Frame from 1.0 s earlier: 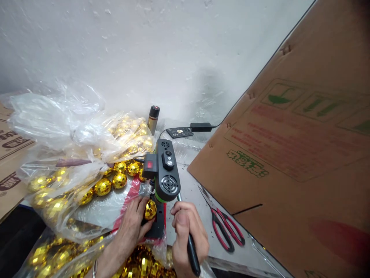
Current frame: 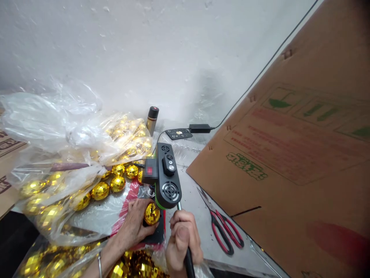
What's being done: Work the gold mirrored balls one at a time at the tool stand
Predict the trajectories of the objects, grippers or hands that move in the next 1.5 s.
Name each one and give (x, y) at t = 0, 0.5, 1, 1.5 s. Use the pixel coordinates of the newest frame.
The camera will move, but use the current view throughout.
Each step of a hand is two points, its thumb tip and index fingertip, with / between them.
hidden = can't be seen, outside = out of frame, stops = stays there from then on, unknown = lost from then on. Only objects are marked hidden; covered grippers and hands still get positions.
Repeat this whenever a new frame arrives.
drill press lever with black grip: (187, 255) (186, 256) (185, 253) (179, 250)

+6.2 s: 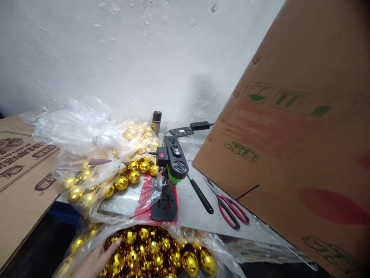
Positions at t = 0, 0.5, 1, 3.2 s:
gold mirrored ball: (134, 177) (134, 177) (142, 177) (165, 199)
left hand: (120, 241)/(121, 237) (138, 215)/(144, 206) (144, 180)/(140, 173) (167, 205)/(165, 192)

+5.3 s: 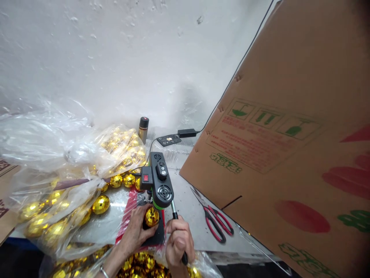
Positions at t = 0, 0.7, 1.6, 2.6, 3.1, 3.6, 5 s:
gold mirrored ball: (101, 205) (101, 205) (126, 207) (151, 217) (152, 217) (151, 217) (147, 237)
drill press lever with black grip: (181, 243) (192, 225) (191, 225) (188, 235) (183, 242) (182, 243) (191, 228)
left hand: (153, 224)/(153, 208) (154, 232)/(150, 212) (131, 204)/(128, 197) (151, 222)/(150, 208) (151, 224)/(151, 211) (151, 223)/(151, 209) (151, 248)/(147, 220)
right hand: (179, 238)/(166, 241) (185, 210)/(177, 229) (184, 207)/(178, 228) (182, 219)/(175, 236) (180, 230)/(169, 240) (178, 231)/(169, 241) (185, 209)/(175, 229)

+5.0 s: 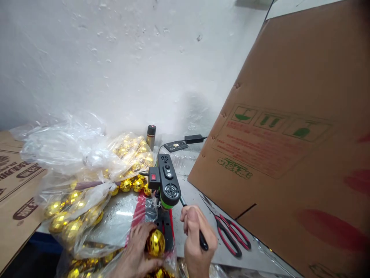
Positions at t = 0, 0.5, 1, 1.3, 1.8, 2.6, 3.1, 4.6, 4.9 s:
gold mirrored ball: (138, 185) (140, 184) (137, 196) (147, 220) (154, 217) (159, 222) stops
drill press lever with black grip: (197, 229) (191, 236) (192, 235) (197, 225) (195, 232) (194, 235) (190, 246) stops
left hand: (160, 256)/(155, 227) (142, 175)/(140, 175) (138, 190)/(136, 186) (148, 215)/(142, 211) (157, 220)/(151, 207) (162, 229)/(159, 214) (162, 231)/(159, 215) (163, 232)/(161, 212) (162, 232)/(160, 212)
right hand: (191, 210)/(181, 230) (186, 221)/(179, 239) (188, 218)/(181, 238) (189, 205)/(186, 229) (187, 213)/(185, 234) (188, 219)/(182, 236) (185, 234)/(175, 243) (188, 234)/(175, 243) (189, 234)/(177, 243)

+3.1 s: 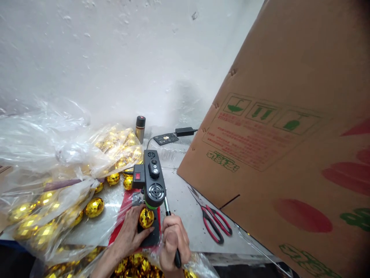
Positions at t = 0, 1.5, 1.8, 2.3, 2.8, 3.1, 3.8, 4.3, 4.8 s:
gold mirrored ball: (146, 218) (147, 217) (147, 217) (147, 216) (137, 268) hidden hidden hidden hidden
gold mirrored ball: (94, 208) (94, 208) (94, 208) (94, 208) (94, 208) (97, 203) (140, 214) (144, 218) (147, 218)
drill press lever with black grip: (175, 243) (174, 242) (175, 243) (164, 241) (178, 235) (177, 233) (178, 237) (179, 241) (176, 245)
left hand: (149, 224)/(146, 209) (151, 225)/(149, 206) (150, 225)/(148, 206) (150, 224)/(148, 206) (139, 268)/(136, 234) (100, 206)/(104, 193) (144, 216)/(139, 203) (145, 225)/(145, 209) (149, 225)/(149, 211)
right hand: (170, 231)/(160, 241) (174, 231)/(160, 240) (175, 231)/(162, 240) (163, 237)/(156, 241) (172, 215)/(164, 232) (172, 214)/(165, 235) (171, 219)/(163, 237) (174, 221)/(164, 239) (173, 229)/(161, 245)

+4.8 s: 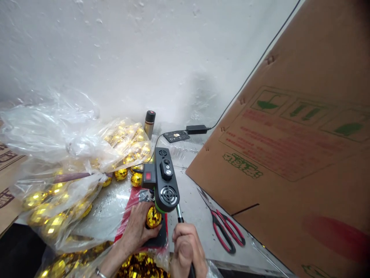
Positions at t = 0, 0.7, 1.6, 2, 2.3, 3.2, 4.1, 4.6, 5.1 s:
gold mirrored ball: (153, 217) (153, 216) (153, 215) (144, 255) hidden hidden hidden hidden hidden
gold mirrored ball: (136, 180) (136, 180) (136, 180) (136, 180) (136, 179) (149, 217) (153, 217) stops
drill press lever with black grip: (188, 256) (186, 255) (175, 251) (195, 245) (189, 245) (192, 249) (189, 255) (185, 255) (179, 249)
left hand: (155, 223)/(155, 209) (155, 223)/(154, 211) (155, 220)/(154, 207) (145, 248)/(144, 224) (139, 180)/(135, 176) (152, 216)/(146, 203) (155, 222)/(153, 209) stops
right hand: (184, 237)/(170, 252) (183, 241)/(170, 250) (180, 238)/(169, 246) (189, 217)/(178, 238) (185, 223)/(174, 242) (186, 226)/(175, 246) (182, 235)/(172, 251) (182, 243)/(168, 248) (175, 242)/(163, 247)

